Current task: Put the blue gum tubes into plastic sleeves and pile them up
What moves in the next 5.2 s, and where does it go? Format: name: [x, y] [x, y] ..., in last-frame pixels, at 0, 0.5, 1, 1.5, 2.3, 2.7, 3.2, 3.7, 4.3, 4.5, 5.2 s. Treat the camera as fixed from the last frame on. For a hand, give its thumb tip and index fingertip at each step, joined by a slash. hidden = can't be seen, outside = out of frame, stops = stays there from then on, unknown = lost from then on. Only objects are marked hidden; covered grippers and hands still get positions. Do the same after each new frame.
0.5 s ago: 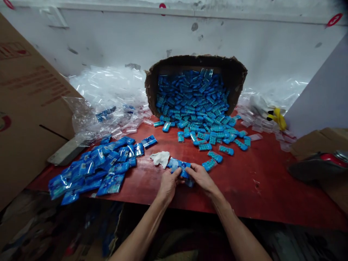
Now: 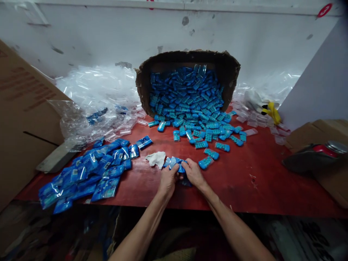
blue gum tube: [206, 162] [203, 164] [202, 160] [195, 167] [185, 180] [185, 180] [183, 177] hidden hidden hidden hidden
blue plastic sleeve: [179, 167] [184, 172] [182, 170] [182, 171] [182, 177] [183, 177] [181, 176] hidden hidden hidden hidden
blue plastic sleeve: hidden [189, 179] [189, 179] [189, 179] hidden hidden hidden [186, 178] [176, 173] [177, 175] [178, 170]
left hand: [180, 164]/[177, 168] [180, 168]/[179, 174] [176, 170]/[179, 177] [177, 171]/[180, 179] [181, 178]/[184, 176] [182, 179]/[187, 175] [183, 178]/[187, 176] [87, 167]/[116, 154] unknown
right hand: [183, 163]/[186, 170] [200, 169]/[196, 158] [206, 156]/[203, 150] [199, 171]/[199, 159] [191, 185]/[189, 166] [190, 187]/[185, 168] [190, 184]/[185, 170] [192, 176]/[189, 171] [181, 177]/[181, 177] [181, 175]/[181, 166] [183, 171]/[182, 175]

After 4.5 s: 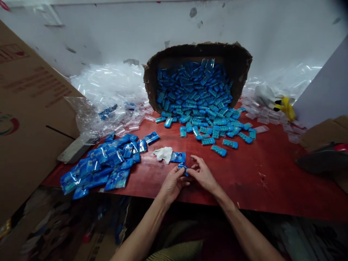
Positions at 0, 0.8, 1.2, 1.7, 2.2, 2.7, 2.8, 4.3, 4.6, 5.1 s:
blue gum tube: [219, 151] [219, 151] [219, 151] [215, 148] [208, 155] [199, 169] [199, 169] [188, 171] [177, 168] hidden
blue plastic sleeve: [183, 170] [185, 164] [187, 167] [188, 168] [185, 166] [185, 168] [185, 168] [186, 170] [176, 168] hidden
left hand: [186, 169]/[185, 169] [186, 165]/[187, 170] [188, 166]/[188, 169] [185, 168]/[185, 173] [180, 167]/[182, 173] [180, 166]/[182, 173] [179, 166]/[182, 174] [188, 173]/[193, 176] [175, 169]/[180, 169] [148, 164]/[150, 163]
right hand: [188, 169]/[188, 160] [189, 166]/[189, 170] [191, 162]/[191, 169] [207, 156]/[208, 152] [209, 159]/[207, 152] [200, 174]/[195, 168] [200, 174]/[195, 168] [191, 184]/[185, 162] [192, 181]/[185, 163] [181, 157]/[180, 158]

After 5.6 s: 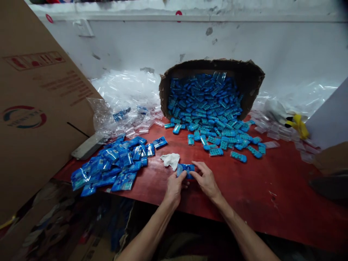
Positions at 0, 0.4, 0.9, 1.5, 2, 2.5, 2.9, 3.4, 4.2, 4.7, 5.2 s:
blue gum tube: [216, 152] [216, 152] [216, 152] [216, 152] [216, 152] [216, 152] [215, 152] [214, 162] [211, 178] [206, 183] [202, 184]
blue plastic sleeve: [185, 170] [189, 174] [186, 174] [192, 168] [196, 167] [199, 170] [194, 170] [193, 171] [195, 176] [195, 177] [197, 179]
left hand: [187, 171]/[187, 173] [191, 171]/[191, 174] [187, 171]/[185, 174] [192, 166]/[191, 168] [198, 166]/[195, 169] [198, 168]/[198, 170] [192, 168]/[191, 173] [188, 171]/[189, 175] [190, 172]/[190, 178] [193, 173]/[194, 173] [193, 179]/[196, 176]
right hand: [192, 171]/[190, 167] [195, 166]/[196, 174] [202, 164]/[202, 157] [202, 166]/[199, 161] [199, 165]/[201, 171] [204, 163]/[207, 172] [218, 155]/[216, 151] [213, 168]/[212, 161] [210, 185]/[206, 175] [204, 187]/[202, 177] [207, 191]/[203, 170]

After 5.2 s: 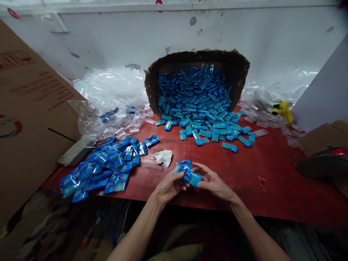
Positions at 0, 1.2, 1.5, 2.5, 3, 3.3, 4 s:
blue gum tube: [193, 178] [187, 178] [127, 149] hidden hidden hidden hidden
blue gum tube: [202, 141] [202, 141] [202, 141] [202, 141] [202, 141] [202, 141] [198, 153]
blue plastic sleeve: [187, 174] [185, 176] [125, 149] hidden hidden hidden hidden
left hand: [184, 174]/[188, 171] [190, 181]/[196, 179] [110, 156]/[132, 149] [186, 168]/[185, 170] [186, 167]/[187, 171] [186, 167]/[188, 171] [175, 167]/[178, 173]
right hand: [198, 184]/[193, 164] [194, 189]/[187, 169] [191, 170]/[188, 163] [186, 166]/[187, 170] [188, 167]/[189, 171] [186, 167]/[190, 173] [199, 158]/[198, 152]

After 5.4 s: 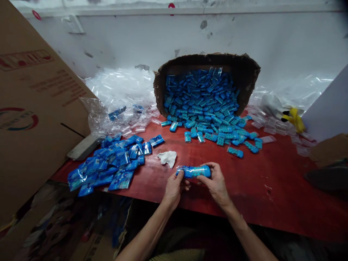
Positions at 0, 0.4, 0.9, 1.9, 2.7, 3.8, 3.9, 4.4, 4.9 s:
blue gum tube: [199, 172] [193, 175] [192, 178] [191, 178] hidden hidden hidden hidden hidden
heap of sleeved blue gum tubes: [109, 164] [109, 164] [109, 164] [109, 164] [100, 167] [93, 211] [88, 221] [103, 219] [103, 219]
small bunch of sleeved blue gum tubes: hidden hidden hidden hidden hidden [100, 148] [100, 148] [108, 145] [111, 147]
sleeved blue gum tube: hidden hidden hidden hidden hidden [130, 142] [130, 142] [125, 144] [118, 144]
left hand: [183, 170]/[186, 176] [185, 169]/[187, 174] [189, 174]/[193, 174] [192, 182]/[196, 182] [119, 150]/[124, 147] [91, 185]/[93, 179] [90, 182]/[90, 182] [112, 143]/[109, 141] [111, 141]/[109, 138]
right hand: [198, 176]/[206, 167] [199, 180]/[200, 171] [193, 189]/[196, 163] [195, 193]/[192, 164] [150, 183]/[146, 162] [96, 232]/[85, 207] [93, 213]/[82, 203] [130, 151]/[128, 144] [122, 151]/[120, 140]

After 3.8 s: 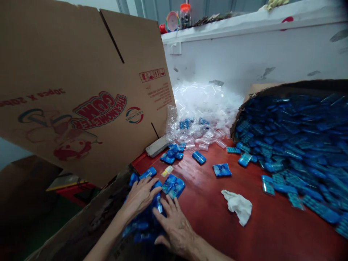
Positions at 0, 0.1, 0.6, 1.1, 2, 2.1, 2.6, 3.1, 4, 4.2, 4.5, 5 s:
crumpled white cloth: [239, 206] [239, 206] [239, 206] [239, 206] [239, 206] [239, 206] [227, 195] [220, 191] [219, 194] stops
heap of sleeved blue gum tubes: [150, 210] [145, 220] [154, 225] [154, 225] hidden hidden hidden hidden hidden hidden hidden hidden
small bunch of sleeved blue gum tubes: [173, 152] [173, 152] [176, 151] [177, 153] [141, 212] [141, 230] hidden hidden hidden hidden hidden hidden
sleeved blue gum tube: [199, 157] [199, 157] [191, 156] [183, 153] hidden hidden hidden hidden hidden hidden hidden hidden
left hand: [160, 188]/[160, 180] [160, 186]/[157, 182] [179, 150]/[177, 146] [179, 148]/[177, 143] unknown
right hand: [155, 249]/[152, 211] [159, 227]/[153, 207] [192, 164]/[191, 155] [183, 160]/[184, 147] [141, 225]/[136, 214] [152, 225]/[146, 217] [229, 202]/[226, 191] [221, 173]/[216, 168] [231, 174]/[232, 170] [232, 174]/[231, 169] [235, 171]/[232, 169] [236, 170]/[232, 169]

